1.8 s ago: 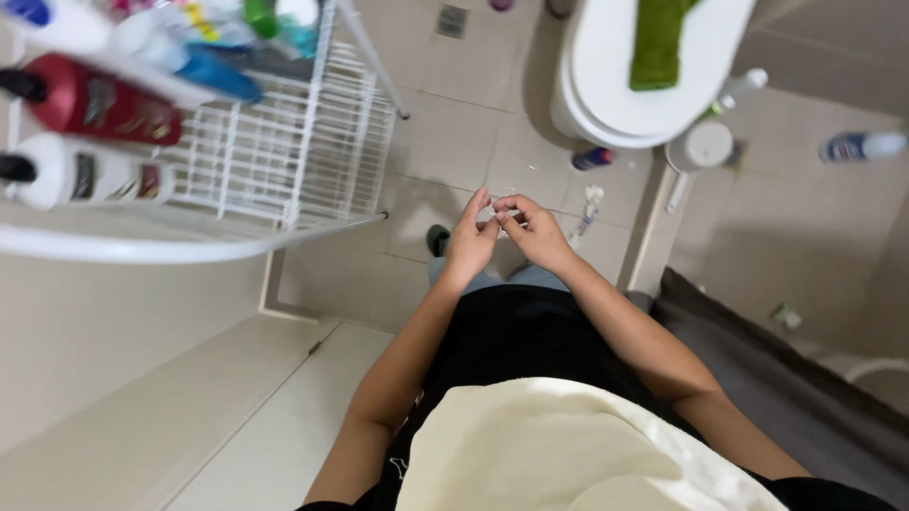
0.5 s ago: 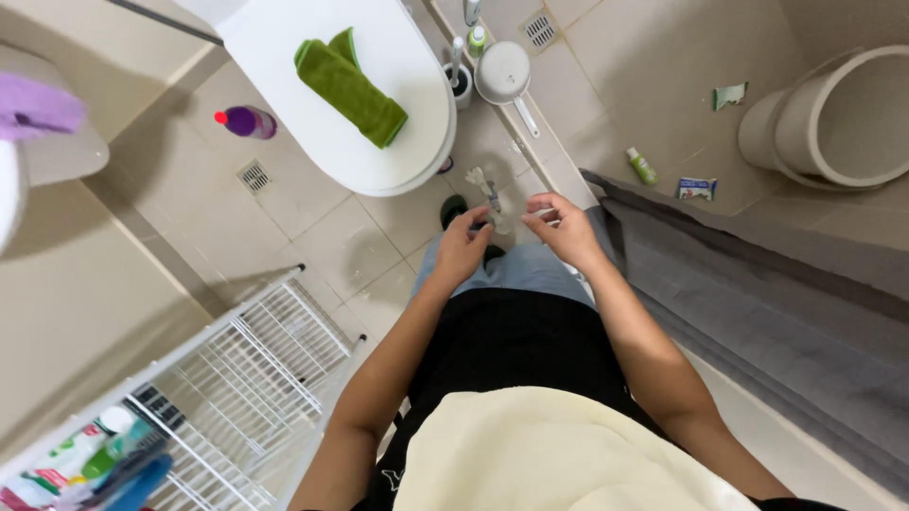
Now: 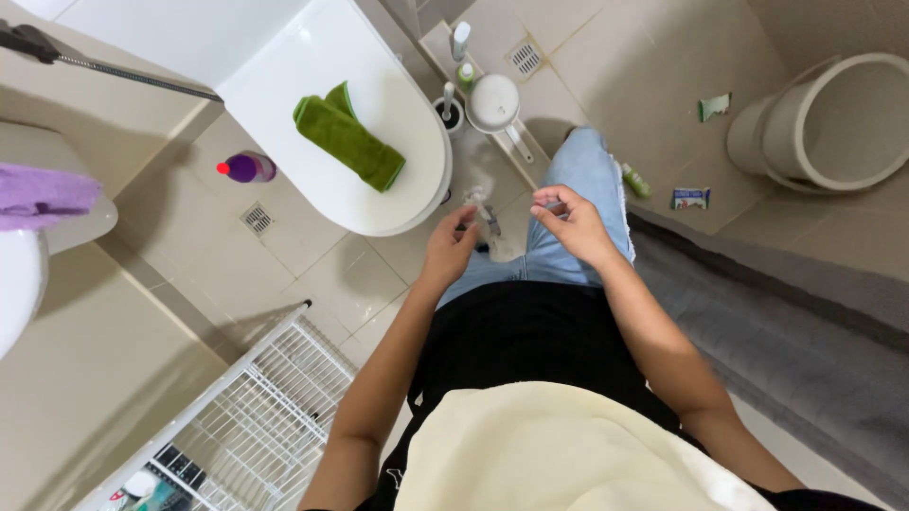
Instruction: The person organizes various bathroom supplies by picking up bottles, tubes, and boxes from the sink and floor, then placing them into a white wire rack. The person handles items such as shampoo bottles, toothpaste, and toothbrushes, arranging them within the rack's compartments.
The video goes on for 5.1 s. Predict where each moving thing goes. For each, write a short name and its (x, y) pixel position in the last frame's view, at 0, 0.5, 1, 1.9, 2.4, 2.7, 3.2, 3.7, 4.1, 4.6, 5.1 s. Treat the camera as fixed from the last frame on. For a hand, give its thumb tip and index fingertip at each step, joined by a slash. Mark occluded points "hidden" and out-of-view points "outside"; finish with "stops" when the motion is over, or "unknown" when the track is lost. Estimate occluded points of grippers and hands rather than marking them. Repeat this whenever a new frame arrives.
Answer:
small white bottle with dark blue cap: (460, 40) (460, 40) (460, 40) (457, 44) (476, 58) (508, 89) (495, 162) (437, 309) (389, 448) outside outside
small lime green bottle with white cap: (467, 75) (467, 75) (467, 75) (475, 64) (507, 46) (526, 72) (514, 134) (441, 277) (376, 400) outside outside
left hand: (477, 228)/(474, 209) (512, 129)/(504, 114) (490, 101)/(478, 87) (463, 66)/(455, 34) (480, 75)/(471, 54) (517, 108)/(508, 82) (514, 177)/(491, 157) (454, 305)/(419, 313) (402, 436)/(370, 460) outside outside
right hand: (534, 212)/(536, 197) (567, 80)/(564, 68) (504, 96)/(503, 83) (480, 76)/(474, 60) (512, 60)/(512, 46) (527, 88)/(526, 75) (525, 142)/(513, 129) (455, 272)/(434, 273) (388, 392)/(367, 395) (348, 507)/outside outside

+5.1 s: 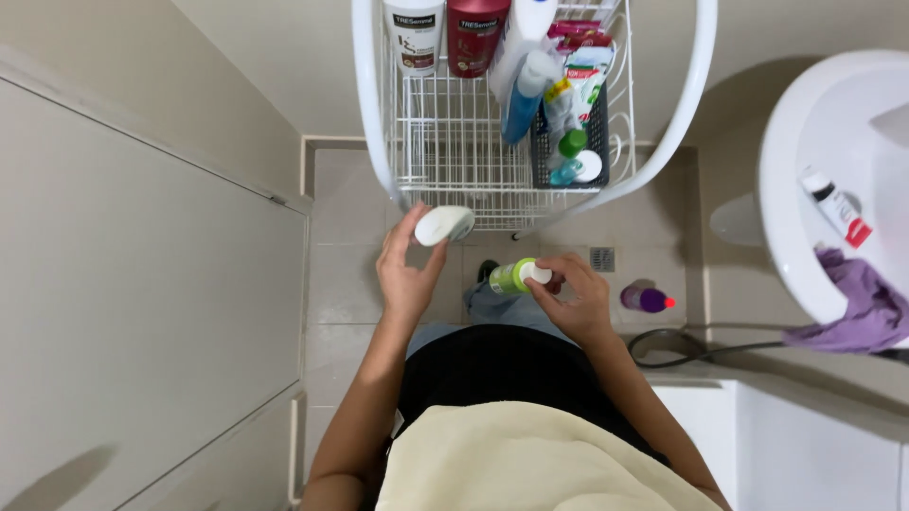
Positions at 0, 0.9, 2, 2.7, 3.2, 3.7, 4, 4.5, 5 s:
small white bottle with dark blue cap: (446, 224) (432, 88) (415, 77) (437, 52) (464, 69) (464, 69) (464, 69) (464, 69) (466, 82)
small lime green bottle with white cap: (518, 277) (513, 159) (450, 90) (457, 88) (451, 90) (437, 90) (413, 86) stops
left hand: (443, 239)/(419, 204) (431, 101)/(432, 75) (425, 96)/(395, 59) (438, 61)/(436, 27) (430, 82)/(413, 56) (449, 142)/(421, 106) (449, 163)/(423, 137) (444, 152)/(422, 126) (444, 152)/(426, 125)
right hand: (526, 275)/(535, 262) (520, 152)/(530, 143) (447, 82)/(453, 70) (451, 85)/(454, 66) (448, 91)/(447, 66) (437, 90)/(437, 66) (411, 86)/(411, 65) (438, 112)/(443, 100) (454, 78)/(480, 98)

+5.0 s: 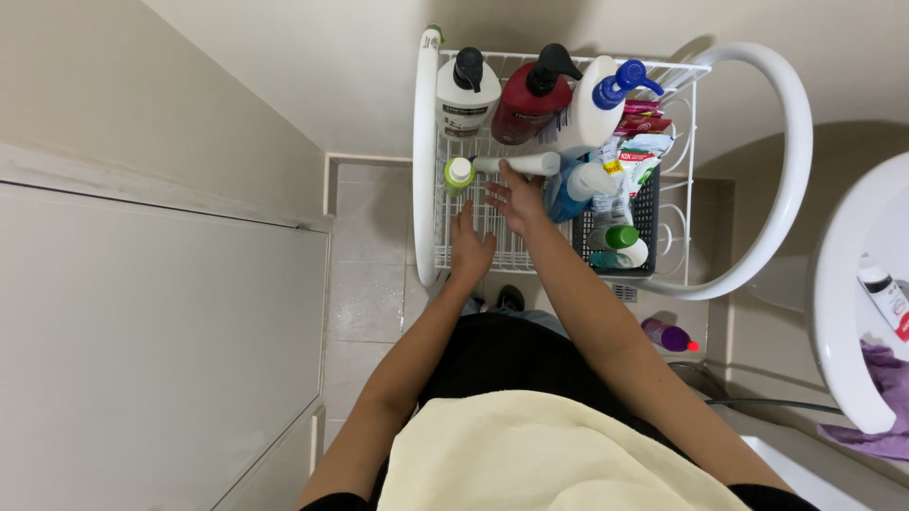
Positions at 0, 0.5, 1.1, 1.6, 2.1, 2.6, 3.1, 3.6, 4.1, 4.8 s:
small white bottle with dark blue cap: (514, 165) (481, 144) (473, 134) (489, 136) (491, 138) (464, 137) (458, 140) stops
blue bottle with white pump: (577, 189) (577, 189) (577, 189) (577, 189) (577, 189) (577, 189) (577, 189) (564, 190) (511, 216) (459, 220)
left hand: (487, 233)/(469, 202) (493, 229)/(478, 197) (495, 224)/(482, 195) (498, 226)/(486, 201) (501, 230)/(490, 204) (495, 230)/(482, 207) (511, 230)/(496, 198) (575, 204)/(560, 162) (523, 226)/(504, 187) (472, 235)/(434, 211)
right hand: (501, 160)/(525, 168) (480, 156)/(503, 144) (496, 151)/(495, 139) (503, 151)/(503, 153) (503, 150)/(510, 148) (487, 147)/(494, 137) (486, 161)/(486, 141) (612, 143)/(603, 137) (570, 160)/(575, 160) (529, 78)/(526, 87)

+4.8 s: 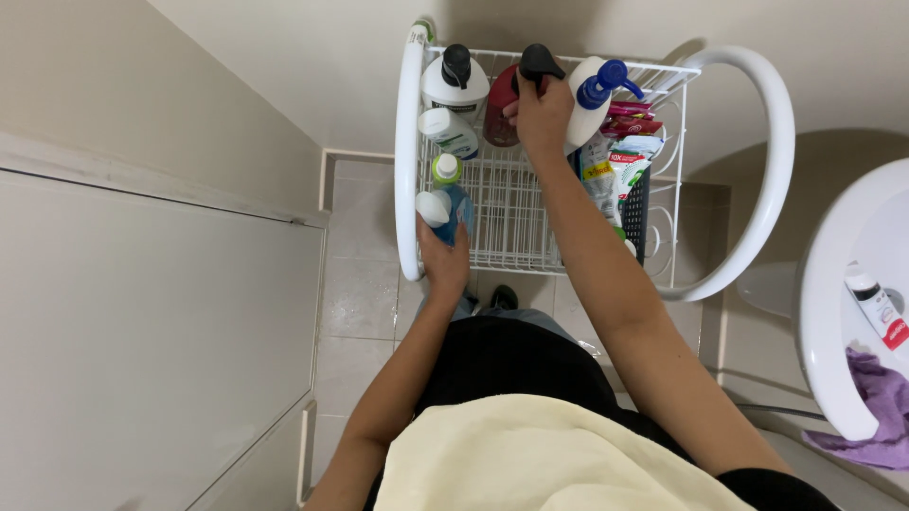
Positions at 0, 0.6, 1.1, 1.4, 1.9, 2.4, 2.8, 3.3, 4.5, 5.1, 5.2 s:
red shampoo bottle with black pump: (508, 102) (510, 172) (513, 210) (516, 211) (515, 210) (512, 210) (511, 212) (530, 191) (527, 184) (518, 164) (513, 155)
large white bottle with blue pump: (587, 102) (587, 102) (587, 102) (573, 116) (552, 108) (547, 102) (567, 95) stops
white conditioner bottle with black pump: (454, 84) (454, 84) (454, 84) (454, 84) (454, 84) (454, 84) (454, 84) (454, 84) (475, 84) stops
left hand: (462, 228)/(425, 204) (507, 262)/(475, 221) (520, 227)/(496, 181) (514, 240)/(498, 188) (514, 240)/(495, 188) (508, 242)/(493, 188) (509, 234)/(491, 187) (504, 208)/(506, 163) (493, 74)/(467, 49) (444, 141)/(431, 95) (445, 149)/(433, 105)
right hand: (521, 72)/(518, 81) (514, 146)/(516, 165) (543, 207)/(536, 188) (595, 126)/(614, 73) (563, 90)/(594, 69) (558, 86)/(593, 67) (560, 204)/(552, 165) (523, 215)/(549, 173) (519, 214)/(546, 168) (504, 190)/(542, 155) (500, 178)/(536, 145)

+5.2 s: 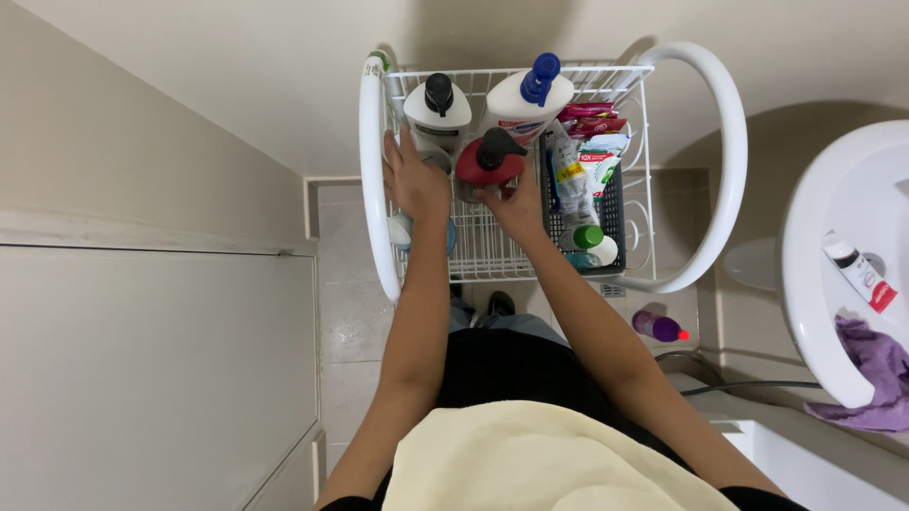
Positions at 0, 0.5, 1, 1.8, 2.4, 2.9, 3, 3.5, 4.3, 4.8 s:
blue bottle with white pump: (403, 231) (403, 231) (403, 231) (403, 231) (403, 231) (415, 240) (427, 242) (519, 218) (536, 181) (530, 190)
left hand: (421, 166)/(404, 125) (418, 167)/(408, 132) (441, 158)/(435, 132) (433, 163)/(419, 123) (474, 259)/(474, 237) (470, 276)/(479, 279) (474, 281)/(484, 285) (448, 236)/(430, 216) (446, 187)/(423, 161) (445, 191)/(422, 164)
right hand: (478, 189)/(509, 152) (482, 176)/(514, 151) (496, 182)/(516, 152) (481, 197)/(491, 183) (448, 220)/(419, 193) (409, 264)/(405, 211) (421, 261)/(419, 212) (510, 224)/(519, 182) (529, 180)/(567, 140) (509, 185)/(543, 139)

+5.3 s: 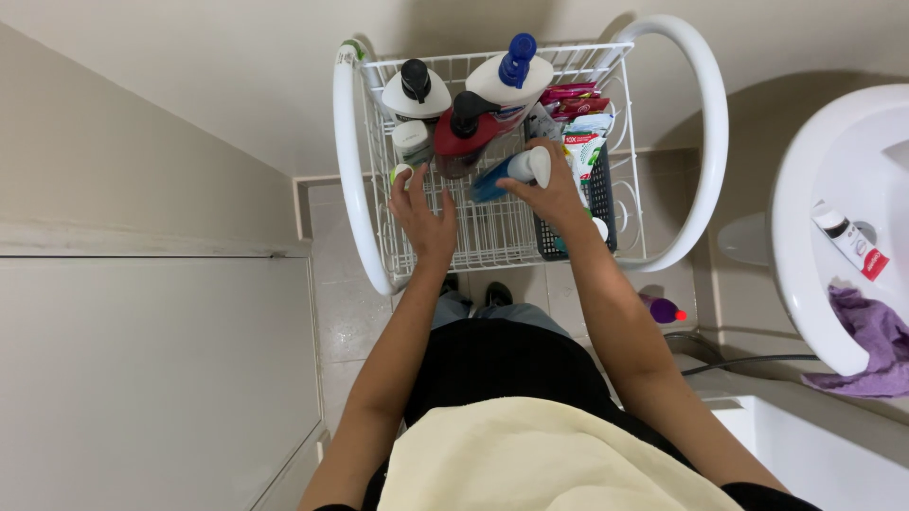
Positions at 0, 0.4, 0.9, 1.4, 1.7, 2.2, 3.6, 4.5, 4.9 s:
small white bottle with dark blue cap: (412, 142) (412, 142) (412, 142) (412, 142) (412, 142) (412, 142) (400, 151) (412, 219) (415, 212)
small lime green bottle with white cap: (403, 177) (405, 178) (410, 178) (416, 187) (439, 210) (464, 197) (516, 181) stops
blue bottle with white pump: (508, 173) (496, 156) (496, 140) stops
red shampoo bottle with black pump: (463, 136) (463, 136) (463, 136) (463, 136) (463, 136) (463, 136) (452, 137) (422, 147) (409, 145)
left hand: (445, 188)/(426, 164) (434, 181)/(411, 155) (423, 174)/(404, 152) (422, 182)/(412, 165) (455, 205)/(441, 185) (442, 201)/(431, 182) (419, 158)/(392, 153) (441, 218)/(427, 206) (442, 218)/(426, 202)
right hand: (498, 183)/(526, 148) (482, 147)/(520, 125) (484, 131)/(526, 109) (486, 151)/(535, 114) (480, 206)/(488, 179) (465, 201)/(464, 180) (456, 143)/(479, 105) (416, 140)/(429, 106) (406, 138)/(422, 104)

